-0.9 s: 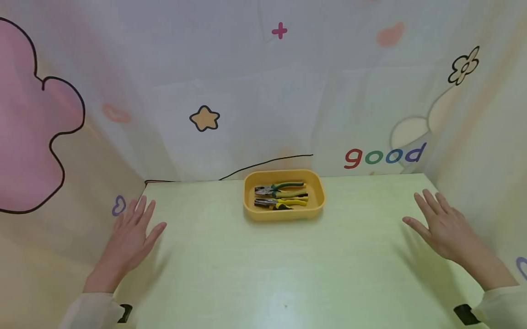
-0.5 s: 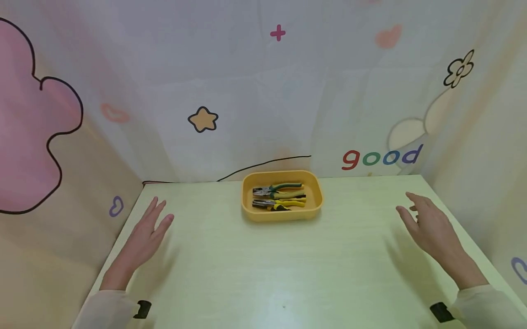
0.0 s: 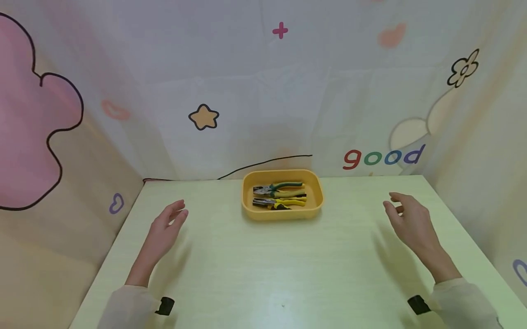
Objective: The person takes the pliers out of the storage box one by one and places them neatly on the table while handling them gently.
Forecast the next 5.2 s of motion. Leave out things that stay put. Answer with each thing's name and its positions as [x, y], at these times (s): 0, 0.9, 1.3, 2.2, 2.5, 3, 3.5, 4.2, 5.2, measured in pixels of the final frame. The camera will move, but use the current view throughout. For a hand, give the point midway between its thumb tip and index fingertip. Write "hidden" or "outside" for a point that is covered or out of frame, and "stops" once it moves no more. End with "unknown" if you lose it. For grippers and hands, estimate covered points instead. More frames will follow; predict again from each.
left hand: [194, 202] [218, 200] [230, 199] [245, 197] [247, 197] [248, 199] [249, 198] [249, 195] [250, 202]
right hand: [382, 196] [353, 195] [342, 195] [325, 197] [322, 196] [317, 199] [317, 199] [317, 199] [320, 207]

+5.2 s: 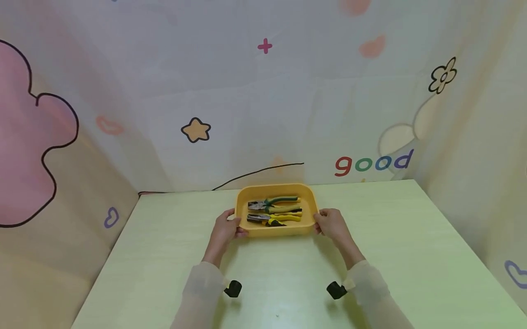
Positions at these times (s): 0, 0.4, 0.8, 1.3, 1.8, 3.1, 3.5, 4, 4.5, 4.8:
yellow plastic storage box: [277, 210] [278, 214] [279, 219] [279, 225] [281, 233] [283, 251] [285, 255] [286, 262] stops
green and yellow pliers: [271, 206] [272, 209] [273, 213] [274, 219] [275, 225] [279, 243] [279, 247] [279, 252] stops
left hand: [244, 211] [243, 215] [243, 219] [243, 224] [244, 233] [243, 250] [242, 255] [242, 261] stops
right hand: [313, 214] [315, 218] [316, 223] [318, 231] [320, 242] [326, 262] [327, 267] [329, 272] stops

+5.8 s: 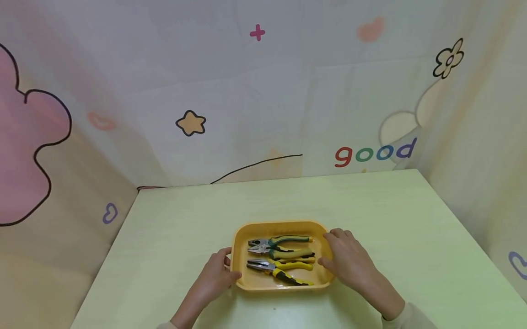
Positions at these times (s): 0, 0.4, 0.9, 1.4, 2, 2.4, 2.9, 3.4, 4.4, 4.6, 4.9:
right hand: [320, 244] [309, 239] [295, 240] [289, 243] [286, 240] [286, 240] [285, 243] [283, 243] [278, 243] stops

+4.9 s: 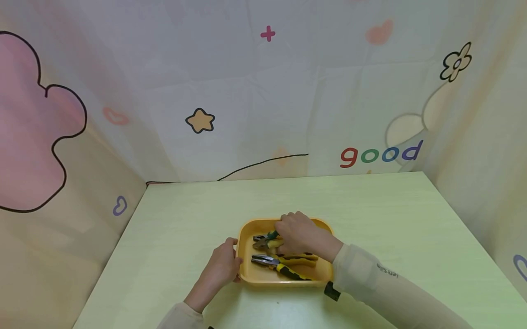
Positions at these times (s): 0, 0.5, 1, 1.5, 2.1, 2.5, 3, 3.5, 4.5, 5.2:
green and yellow pliers: [279, 240] [280, 236] [281, 226] [280, 215] [288, 207] [289, 205] [291, 205] [290, 204] [304, 196] [316, 190]
right hand: [283, 239] [286, 234] [288, 224] [288, 216] [297, 210] [298, 208] [300, 208] [299, 207] [312, 200] [322, 195]

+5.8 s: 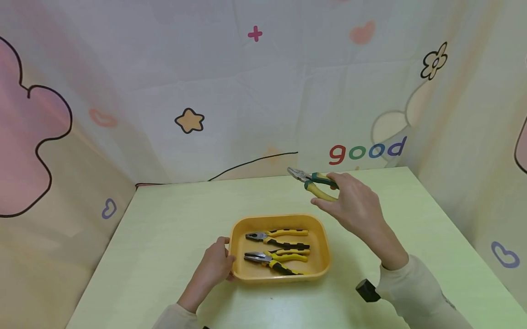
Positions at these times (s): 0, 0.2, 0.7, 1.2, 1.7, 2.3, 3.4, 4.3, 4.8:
green and yellow pliers: [315, 183] [317, 183] [329, 180] [340, 180] [357, 180] [378, 181] [414, 188] [435, 189] [439, 186]
right hand: [319, 188] [323, 188] [334, 186] [343, 186] [359, 187] [377, 189] [411, 196] [430, 196] [435, 194]

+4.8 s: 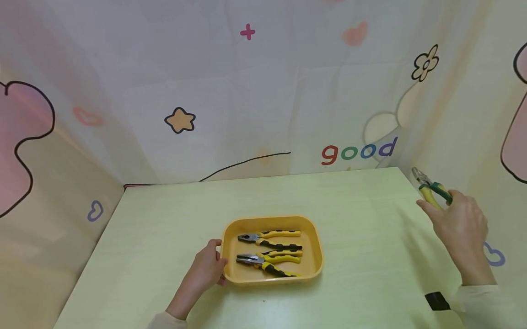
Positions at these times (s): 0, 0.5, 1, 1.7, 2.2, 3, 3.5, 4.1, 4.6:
green and yellow pliers: [429, 187] [430, 186] [428, 189] [425, 198] [421, 206] [418, 219] [416, 223] [414, 226] [414, 227]
right hand: [426, 195] [426, 194] [424, 197] [420, 206] [417, 214] [416, 223] [413, 229] stops

